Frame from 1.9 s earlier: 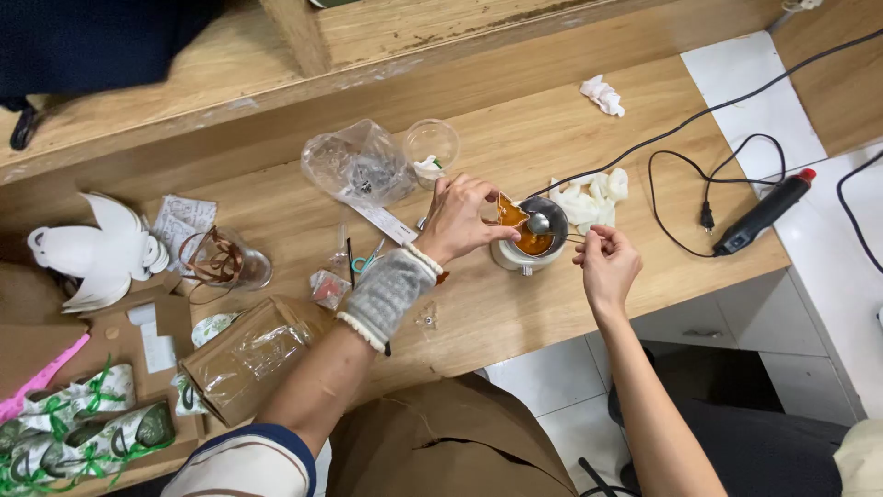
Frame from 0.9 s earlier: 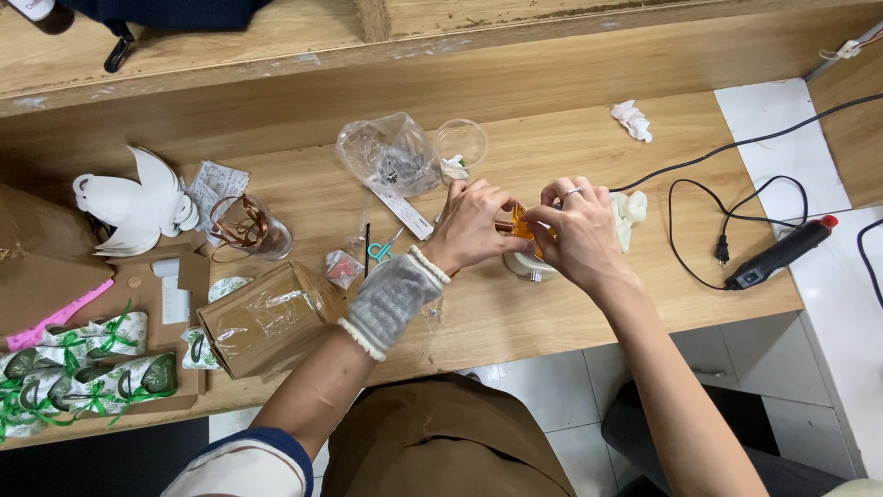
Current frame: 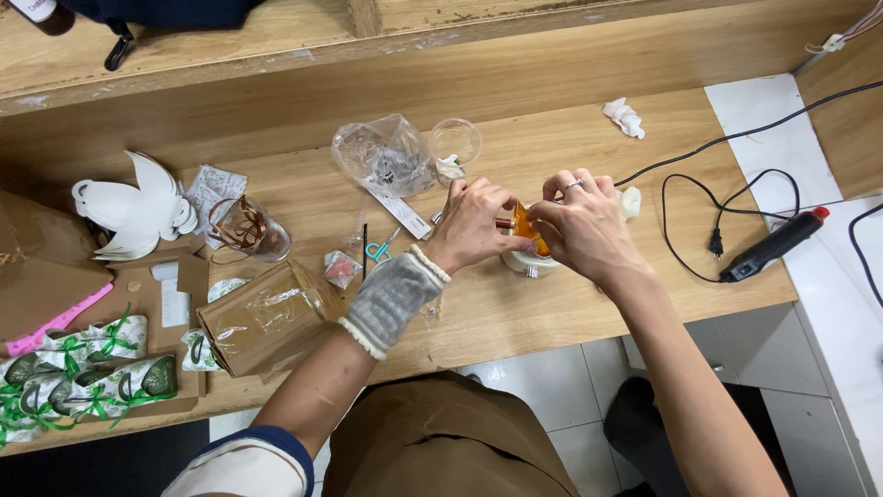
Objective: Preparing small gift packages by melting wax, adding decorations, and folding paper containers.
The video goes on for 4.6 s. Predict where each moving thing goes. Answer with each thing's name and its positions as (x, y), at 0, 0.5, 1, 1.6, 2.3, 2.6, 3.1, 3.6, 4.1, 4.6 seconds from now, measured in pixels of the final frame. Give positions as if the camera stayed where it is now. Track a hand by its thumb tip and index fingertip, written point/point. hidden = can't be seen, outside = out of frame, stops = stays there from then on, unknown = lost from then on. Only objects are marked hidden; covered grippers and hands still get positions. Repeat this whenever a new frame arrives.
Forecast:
left hand: (533, 253)/(517, 210) (537, 256)/(519, 213) (535, 254)/(518, 213) (537, 254)/(520, 213) (544, 255)/(527, 215) (545, 254)/(530, 214) (549, 253)/(533, 214) stops
right hand: (537, 230)/(531, 219) (538, 228)/(531, 217) (540, 225)/(537, 219) (536, 224)/(536, 221) (550, 223)/(539, 214) (554, 223)/(534, 210) (560, 232)/(551, 222) (553, 227)/(552, 223) (555, 231)/(552, 229) (556, 227)/(558, 224)

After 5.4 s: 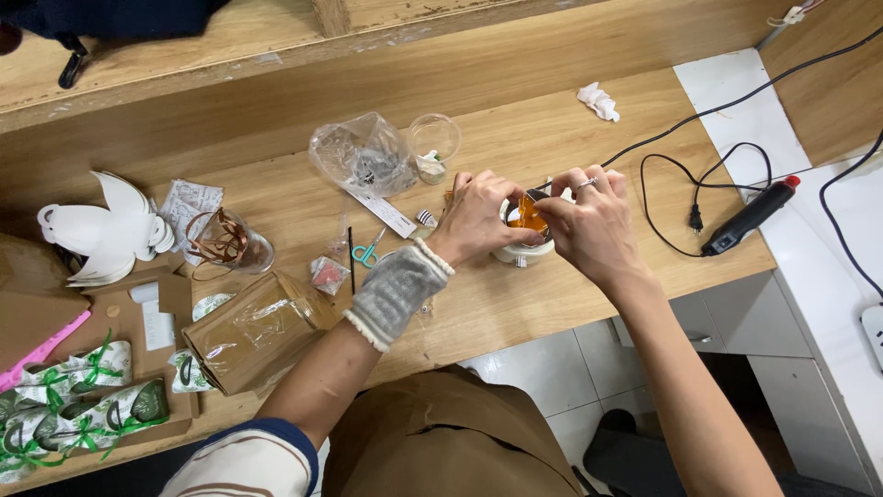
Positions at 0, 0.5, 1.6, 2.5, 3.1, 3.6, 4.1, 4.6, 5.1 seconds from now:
clear tree-shaped mold with amber wax: (530, 213) (535, 215) (500, 308) (487, 303) (491, 300) (484, 301) stops
left hand: (543, 245)/(523, 203) (545, 248)/(524, 205) (512, 333)/(488, 295) (492, 322)/(481, 291) (494, 323)/(481, 282) (399, 305)/(393, 311) (429, 338)/(399, 307) (421, 332)/(407, 318) (451, 290)/(438, 261)
right hand: (544, 217)/(539, 210) (560, 207)/(553, 200) (519, 313)/(513, 305) (509, 326)/(499, 305) (511, 329)/(502, 301) (516, 323)/(516, 319) (519, 310)/(516, 327) (557, 228)/(568, 222) (560, 244)/(559, 235)

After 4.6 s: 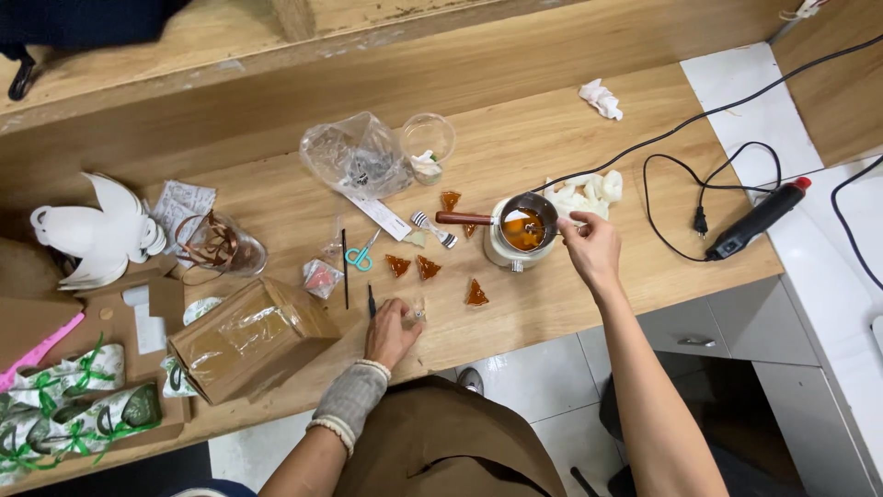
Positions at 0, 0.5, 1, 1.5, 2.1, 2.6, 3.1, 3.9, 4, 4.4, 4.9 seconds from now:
flower-shaped yellow wax piece: hidden hidden hidden hidden (596, 277) (570, 195) (553, 213) (525, 243) (527, 242) (520, 228) (522, 231)
left hand: (420, 326)/(406, 311) (448, 285)/(435, 255) (473, 233)/(470, 211) (472, 230)/(473, 221) (472, 230)/(477, 220) (476, 230)/(473, 210) (526, 213)/(524, 238) (521, 216)/(521, 250) (525, 208)/(527, 238) (467, 220)/(463, 212) (465, 242)/(454, 221)
right hand: (561, 221)/(573, 214) (562, 238)/(562, 229) (556, 245)/(553, 233) (563, 243)/(564, 235) (588, 292)/(606, 263) (545, 199)/(572, 195) (538, 217)/(530, 241) (538, 223)/(528, 244) (543, 218)/(532, 231) (524, 226)/(536, 217) (556, 215)/(577, 200)

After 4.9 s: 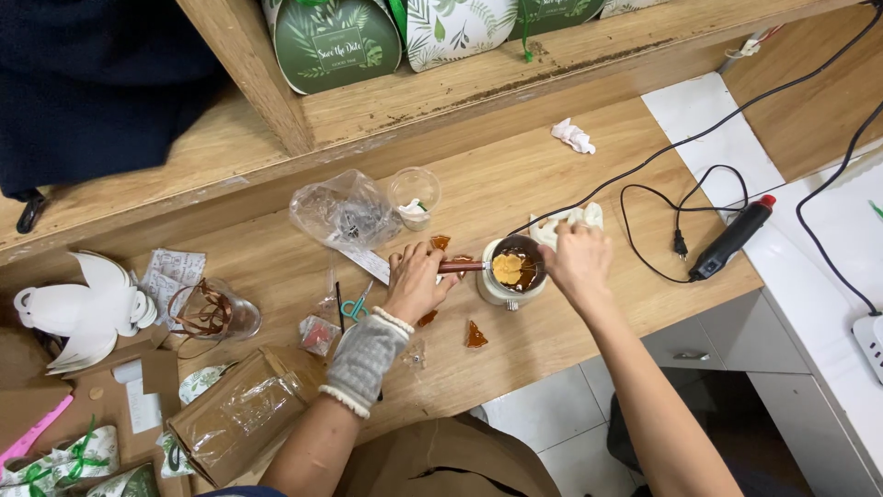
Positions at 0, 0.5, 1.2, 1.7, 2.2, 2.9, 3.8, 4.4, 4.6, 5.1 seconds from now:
wire-handled metal spoon: hidden (535, 253) (532, 269) (546, 251) (524, 279) (540, 273) (538, 264) (535, 262) (522, 269) (518, 269)
flower-shaped yellow wax piece: (508, 268) (508, 268) (520, 254) (521, 263) (525, 256) (523, 256) (511, 266) (511, 271) (516, 267) (520, 253)
clear tree-shaped mold with wick: (415, 356) (415, 356) (415, 356) (415, 356) (415, 356) (415, 356) (449, 317) (461, 249) stops
left hand: (456, 283)/(443, 262) (447, 277)/(446, 263) (449, 275)/(449, 263) (449, 276)/(450, 263) (451, 276)/(451, 265) (447, 282)/(437, 256) (450, 333)/(444, 304) (456, 260)/(455, 230) stops
right hand: (542, 248)/(560, 231) (546, 254)/(546, 248) (548, 269)/(547, 269) (569, 254)/(568, 248) (531, 277)/(532, 271) (562, 267)/(555, 265) (574, 261)/(565, 260) (555, 264)/(554, 258) (537, 269)/(536, 266) (531, 275)/(531, 269)

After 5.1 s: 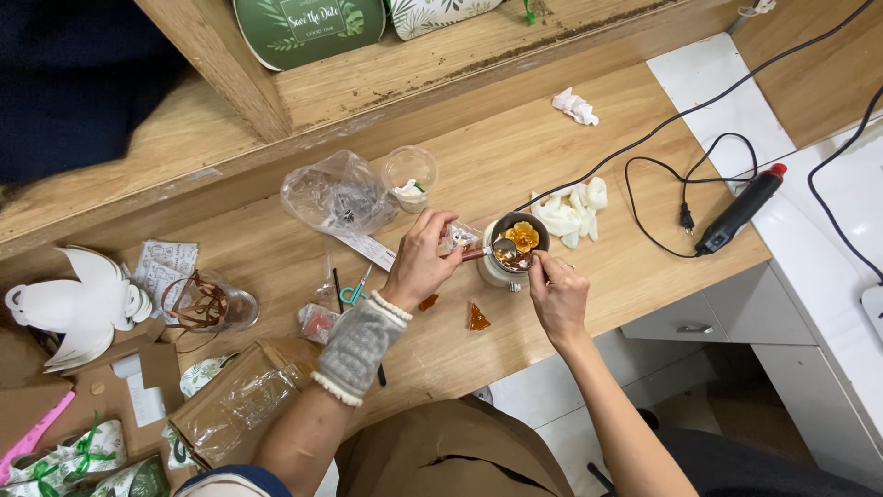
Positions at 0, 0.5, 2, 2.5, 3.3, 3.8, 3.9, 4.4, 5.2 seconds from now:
wire-handled metal spoon: (520, 253) (549, 239) (550, 243) (527, 251) (524, 251) (567, 223) (569, 219) (562, 222) (522, 247)
clear tree-shaped mold with wick: (461, 236) (472, 239) (494, 224) (490, 226) (483, 226) (497, 229) (505, 229) (523, 224) (489, 225)
left hand: (461, 248)/(455, 217) (475, 250)/(470, 218) (495, 239)/(487, 206) (494, 243)/(482, 211) (483, 242)/(471, 212) (496, 244)/(487, 213) (510, 243)/(500, 212) (526, 242)/(513, 210) (488, 243)/(479, 211)
right hand: (534, 258)/(533, 251) (593, 238)/(583, 235) (585, 250)/(580, 243) (542, 252)/(542, 245) (543, 252)/(541, 244) (617, 222)/(606, 219) (620, 219)/(609, 214) (585, 242)/(586, 228) (536, 246)/(535, 242)

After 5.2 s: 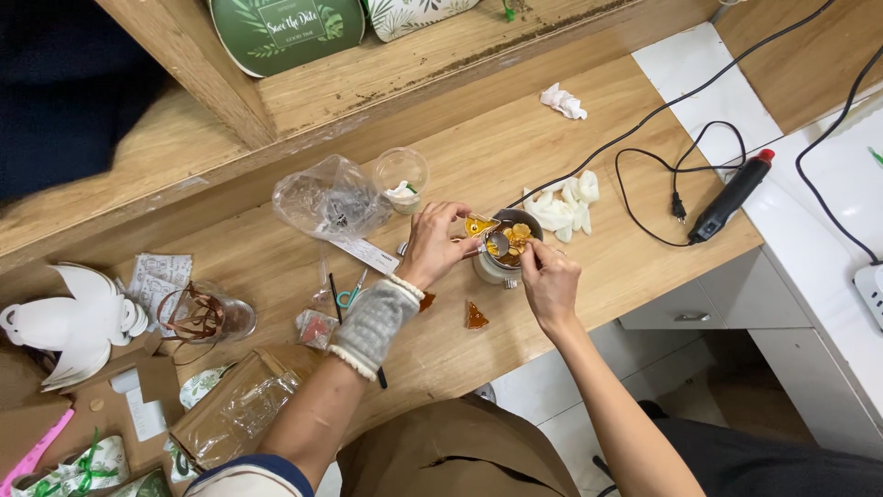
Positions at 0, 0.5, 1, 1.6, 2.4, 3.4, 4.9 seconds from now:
wire-handled metal spoon: (513, 246) (536, 241) (555, 217) (552, 230) (519, 248) (550, 218) (561, 218)
clear tree-shaped mold with wick: (479, 225) (478, 228) (514, 225) (485, 223) (476, 225) (514, 223) (511, 225)
left hand: (480, 243)/(469, 211) (481, 246)/(470, 213) (515, 246)/(504, 211) (485, 241)/(475, 209) (478, 245)/(466, 213) (517, 240)/(508, 206) (512, 243)/(503, 209)
right hand: (527, 244)/(527, 240) (568, 236)/(560, 235) (587, 224)/(582, 214) (587, 233)/(580, 225) (550, 242)/(543, 239) (571, 242)/(571, 227) (607, 218)/(597, 213)

